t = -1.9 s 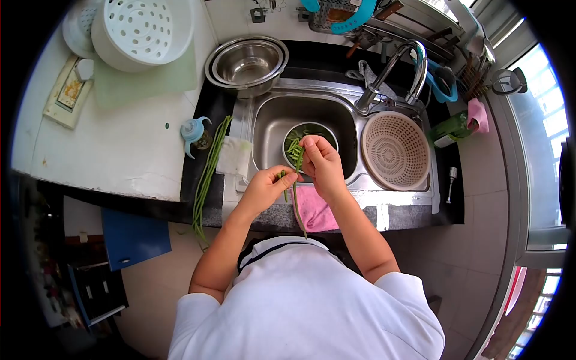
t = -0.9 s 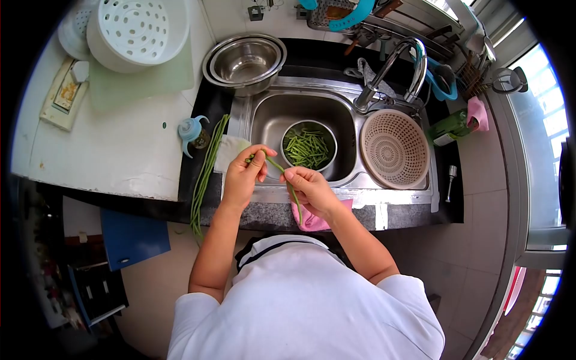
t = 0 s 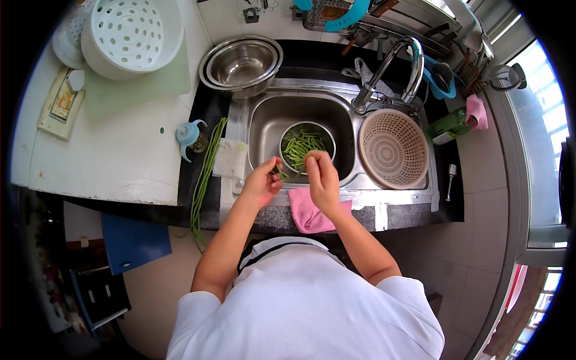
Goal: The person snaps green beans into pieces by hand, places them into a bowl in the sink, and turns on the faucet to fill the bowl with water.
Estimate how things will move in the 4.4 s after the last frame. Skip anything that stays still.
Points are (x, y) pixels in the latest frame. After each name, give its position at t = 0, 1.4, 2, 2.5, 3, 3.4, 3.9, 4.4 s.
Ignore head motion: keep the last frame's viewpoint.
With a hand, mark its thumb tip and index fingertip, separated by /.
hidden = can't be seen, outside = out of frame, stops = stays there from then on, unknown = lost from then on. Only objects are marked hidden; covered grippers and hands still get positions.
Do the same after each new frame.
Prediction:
long green bean: hidden (267, 188) (281, 184) (277, 197) (283, 188) (288, 188) (271, 205) (271, 182)
left hand: (272, 157)/(278, 161) (245, 143)/(252, 136) (264, 159)/(270, 154) (239, 145)/(249, 153) (261, 166)/(268, 167) (264, 169)/(274, 173) (268, 167)/(277, 172) (254, 149)/(264, 152)
right hand: (309, 161)/(307, 160) (264, 154)/(262, 170) (310, 131)/(297, 143) (301, 167)/(292, 165) (285, 155)/(282, 165) (301, 133)/(299, 148) (268, 197)/(268, 188) (271, 187)/(269, 181)

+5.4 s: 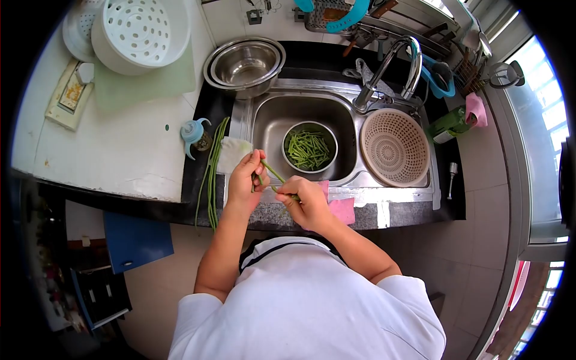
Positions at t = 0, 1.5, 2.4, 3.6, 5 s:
long green bean: hidden hidden (240, 154) (281, 182) (282, 184)
left hand: (254, 151)/(263, 156) (281, 125)/(282, 129) (238, 164)/(234, 162) (285, 169)/(287, 169) (278, 173)/(282, 173)
right hand: (277, 197)/(283, 191) (314, 131)/(321, 124) (277, 153)/(270, 151) (295, 133)/(285, 146) (295, 138)/(286, 147)

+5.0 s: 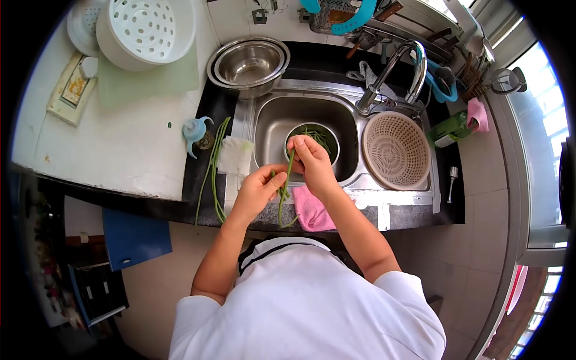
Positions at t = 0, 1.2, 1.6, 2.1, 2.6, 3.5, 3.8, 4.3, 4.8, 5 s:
long green bean: (285, 184) (302, 179) (292, 190) (273, 179) (329, 146) hidden hidden hidden hidden hidden
long green bean: hidden hidden hidden hidden hidden (249, 160) (288, 181) (287, 191) (283, 184) (286, 184)
left hand: (281, 173)/(285, 174) (268, 170)/(271, 167) (287, 173)/(292, 174) (267, 159)/(273, 161) (291, 139)/(296, 139) (248, 168)/(243, 169) (255, 152)/(261, 152) (273, 150)/(279, 147) (287, 166)/(287, 162) (288, 170)/(291, 175)
right hand: (299, 139)/(290, 148) (316, 147)/(310, 158) (307, 154)/(300, 161) (279, 191)/(279, 197) (334, 129)/(327, 134) (278, 143)/(273, 140) (284, 146)/(279, 157) (291, 151)/(285, 162) (293, 139)/(287, 145) (299, 142)/(293, 147)

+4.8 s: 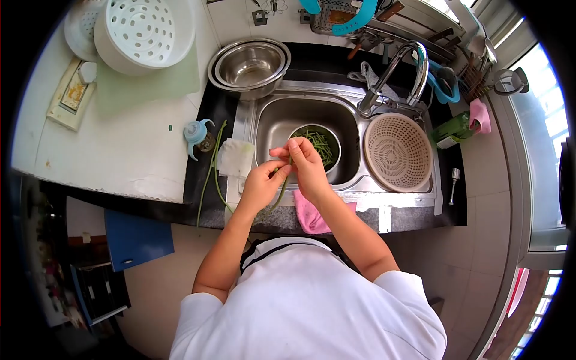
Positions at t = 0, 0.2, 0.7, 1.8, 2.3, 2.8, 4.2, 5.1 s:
long green bean: (284, 187) (286, 188) (274, 193) (289, 200) (294, 195) (301, 193) (293, 190) (281, 180)
left hand: (288, 169)/(288, 165) (288, 173)/(291, 178) (258, 154)/(267, 158) (261, 158)/(269, 162) (273, 166)/(274, 164) (282, 176)/(281, 175) (294, 178)/(298, 183) (271, 157)/(277, 160)
right hand: (293, 142)/(287, 148) (299, 145)/(293, 150) (294, 164)/(286, 167) (305, 160)/(305, 170) (291, 165)/(287, 173) (306, 147)/(301, 157) (299, 153)/(296, 161) (301, 166)/(297, 172)

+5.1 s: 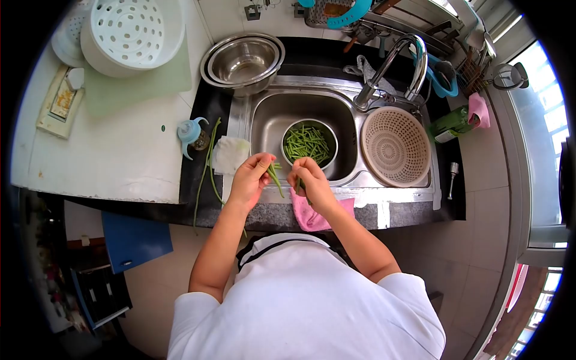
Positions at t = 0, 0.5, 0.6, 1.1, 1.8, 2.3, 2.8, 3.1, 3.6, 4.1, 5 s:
long green bean: (276, 178) (284, 171) (288, 165) hidden hidden hidden hidden hidden hidden hidden hidden
pair of long green beans: (208, 168) (208, 168) (208, 168) (205, 171) (224, 164) (235, 181) (276, 185) (302, 192) (306, 195) (307, 195) (280, 184)
small white cloth: (229, 155) (229, 155) (229, 155) (229, 155) (235, 170) (255, 202) stops
left hand: (266, 156)/(272, 158) (278, 154)/(279, 154) (282, 147)/(283, 147) (222, 150)/(217, 143) (227, 165)/(221, 166) (241, 181)/(235, 180) (260, 144)/(267, 141) (278, 155)/(278, 151) (270, 159)/(276, 158) (286, 168)/(287, 165) (236, 141)/(247, 145)
right hand: (297, 163)/(293, 170) (325, 139)/(318, 146) (333, 127)/(327, 132) (333, 158)/(329, 158) (263, 154)/(259, 149) (255, 145)/(245, 147) (275, 164)/(271, 172) (298, 155)/(293, 164) (298, 145)/(290, 154) (323, 134)/(317, 141) (311, 151)/(301, 154)

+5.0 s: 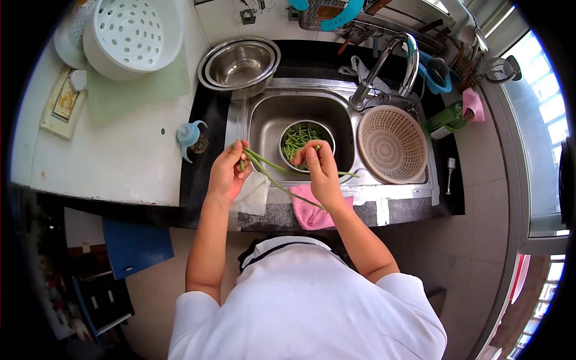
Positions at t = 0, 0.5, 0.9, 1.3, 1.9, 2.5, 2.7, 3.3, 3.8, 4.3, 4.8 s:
pair of long green beans: (281, 178) (284, 187) (293, 191) (319, 171) (294, 191) (293, 196) (303, 185) (285, 187) (294, 172) (291, 175) (288, 176)
left hand: (236, 141)/(247, 145) (255, 147)/(263, 149) (273, 156)/(273, 155) (261, 174)/(264, 176) (284, 168)/(292, 170) (280, 163)/(287, 169) (302, 196)/(301, 194) (275, 159)/(281, 164) (281, 167)/(281, 166) (295, 168)/(301, 172) (286, 165)/(294, 168)
right hand: (309, 148)/(300, 152) (278, 167)/(274, 177) (287, 143)/(283, 153) (337, 111)/(332, 120) (296, 135)/(292, 137) (298, 165)/(298, 163) (296, 150)/(297, 165) (299, 161)/(290, 165) (308, 142)/(304, 151) (303, 137)/(300, 147) (295, 148)/(297, 148)

